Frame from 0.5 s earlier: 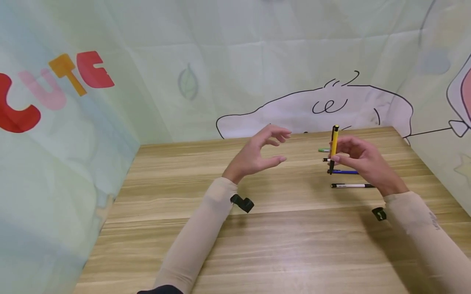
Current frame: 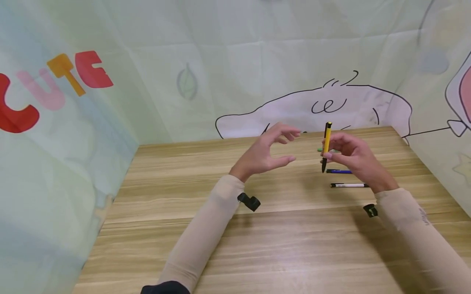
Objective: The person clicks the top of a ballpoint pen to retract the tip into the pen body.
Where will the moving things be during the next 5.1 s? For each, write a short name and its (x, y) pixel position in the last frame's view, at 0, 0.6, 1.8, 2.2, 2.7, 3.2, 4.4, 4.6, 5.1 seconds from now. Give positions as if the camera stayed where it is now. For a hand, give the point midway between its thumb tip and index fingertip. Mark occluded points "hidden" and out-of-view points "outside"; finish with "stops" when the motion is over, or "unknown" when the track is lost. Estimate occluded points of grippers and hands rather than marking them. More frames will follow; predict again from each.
yellow and black ballpoint pen: (326, 147) (322, 145) (314, 142) (312, 144) (311, 145) (312, 144) (332, 161) (334, 166) (341, 177)
left hand: (288, 145) (298, 141) (306, 136) (305, 138) (305, 138) (304, 137) (259, 150) (253, 152) (239, 155)
right hand: (314, 150) (310, 148) (302, 145) (301, 145) (300, 145) (300, 147) (321, 164) (324, 168) (329, 180)

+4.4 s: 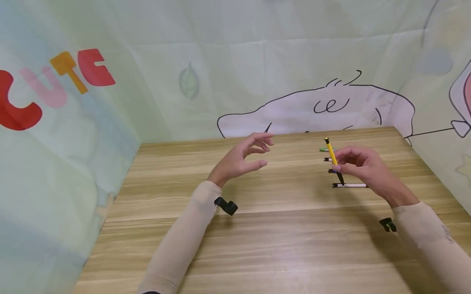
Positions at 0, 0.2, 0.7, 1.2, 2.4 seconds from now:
yellow and black ballpoint pen: (334, 161) (337, 166) (343, 177) (351, 190) (359, 204)
left hand: (261, 149) (255, 151) (241, 154) (229, 157) (219, 160)
right hand: (323, 164) (326, 168) (332, 179) (340, 191) (350, 204)

